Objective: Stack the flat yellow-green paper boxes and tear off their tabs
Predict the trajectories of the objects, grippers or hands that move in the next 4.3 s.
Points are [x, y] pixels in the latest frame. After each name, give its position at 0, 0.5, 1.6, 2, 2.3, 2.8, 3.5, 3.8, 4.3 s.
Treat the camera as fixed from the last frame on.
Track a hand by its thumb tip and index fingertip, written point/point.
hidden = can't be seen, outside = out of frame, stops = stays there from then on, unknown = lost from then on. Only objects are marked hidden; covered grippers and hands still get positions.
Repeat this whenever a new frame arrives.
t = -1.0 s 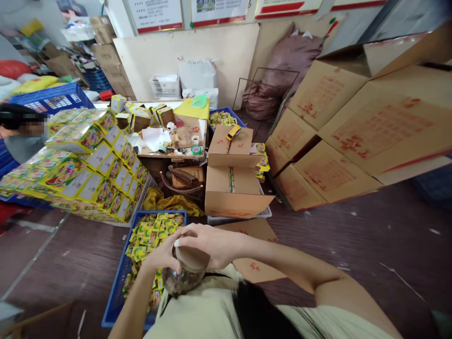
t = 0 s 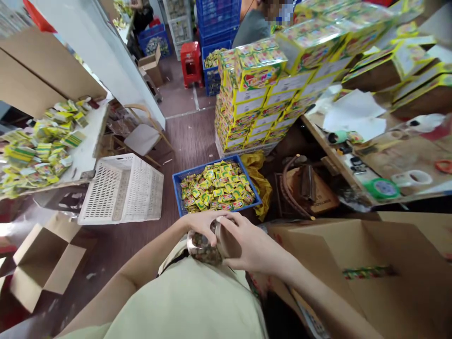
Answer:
clear jar of mixed nuts: [203, 245] [139, 222] [110, 161] [118, 140] [117, 131] [108, 119] [102, 128] [91, 128] [85, 139]
round tan jar lid: [227, 241] [146, 216] [103, 139] [127, 127] [124, 119] [113, 108] [100, 122] [108, 139] hidden
left hand: [214, 253]/[238, 222] [140, 224]/[170, 204] [116, 145]/[123, 150] [123, 127]/[129, 133] [120, 119]/[126, 124] [108, 109]/[116, 114] [93, 127]/[103, 129] [80, 131]/[96, 132] [80, 143]/[86, 142]
right hand: [226, 264]/[215, 223] [154, 223]/[137, 210] [106, 139]/[106, 143] [111, 116]/[110, 118] [115, 110]/[120, 104] [113, 106]/[115, 111] [98, 117]/[101, 123] [105, 135]/[109, 139] unknown

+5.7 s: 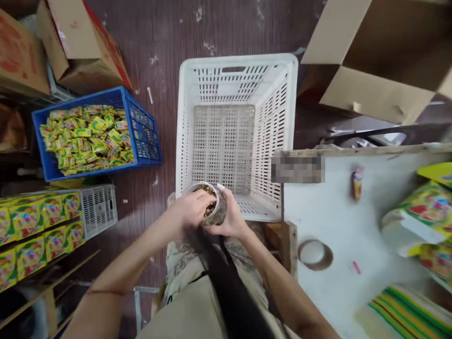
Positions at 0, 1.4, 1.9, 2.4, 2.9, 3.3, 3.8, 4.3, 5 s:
clear jar of mixed nuts: [211, 206] [206, 276] [206, 273] [211, 269] [217, 266] [259, 278] [309, 271] [339, 226] [332, 224]
handful of mixed nuts: hidden hidden hidden [196, 262] [179, 244] [192, 232] [196, 243] hidden hidden
right hand: [205, 227]/[218, 186] [204, 290]/[205, 247] [206, 282]/[210, 244] unknown

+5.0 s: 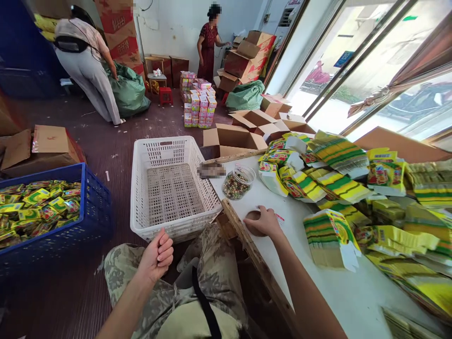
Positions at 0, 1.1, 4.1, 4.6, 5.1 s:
round tan jar lid: [254, 221] [241, 175] [248, 184] [247, 186] [250, 189]
left hand: [165, 230]/[160, 243] [163, 233]/[166, 230] unknown
right hand: [245, 219]/[255, 210] [234, 174]/[241, 169] [233, 173]/[235, 167] stops

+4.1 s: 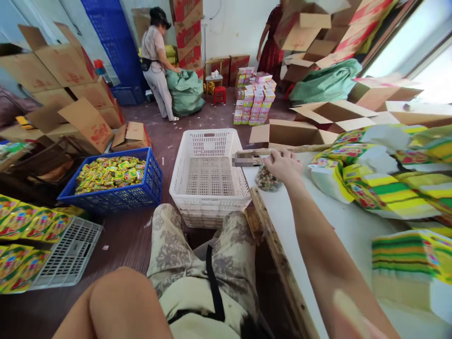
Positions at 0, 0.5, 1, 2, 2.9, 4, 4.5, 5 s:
clear jar of mixed nuts: [269, 176] [269, 176] [269, 176] [271, 170] [271, 171] [278, 174] stops
round tan jar lid: [272, 161] [271, 163] [271, 164] [279, 153] [277, 153] [286, 156] stops
right hand: [266, 157]/[271, 152] [266, 157]/[271, 154] [267, 157]/[272, 154] [270, 168]/[274, 149] [268, 162]/[272, 148] [279, 172]/[270, 157] [281, 176]/[272, 162] [275, 163]/[277, 156]

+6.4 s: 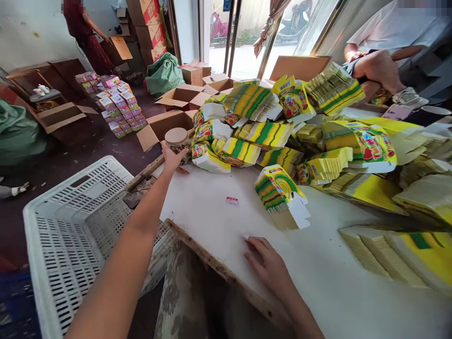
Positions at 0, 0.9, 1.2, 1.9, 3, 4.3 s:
white perforated plastic crate: hidden [110, 245] [111, 244] [111, 245] [114, 277] [108, 273]
left hand: [187, 150]/[163, 139] [121, 289]/[111, 298] [120, 288]/[109, 298] [121, 292]/[107, 298] outside outside
right hand: [247, 252]/[243, 242] [238, 264]/[235, 248] [236, 268]/[231, 255] [236, 264]/[231, 252] [242, 259]/[236, 252] [246, 262]/[242, 256]

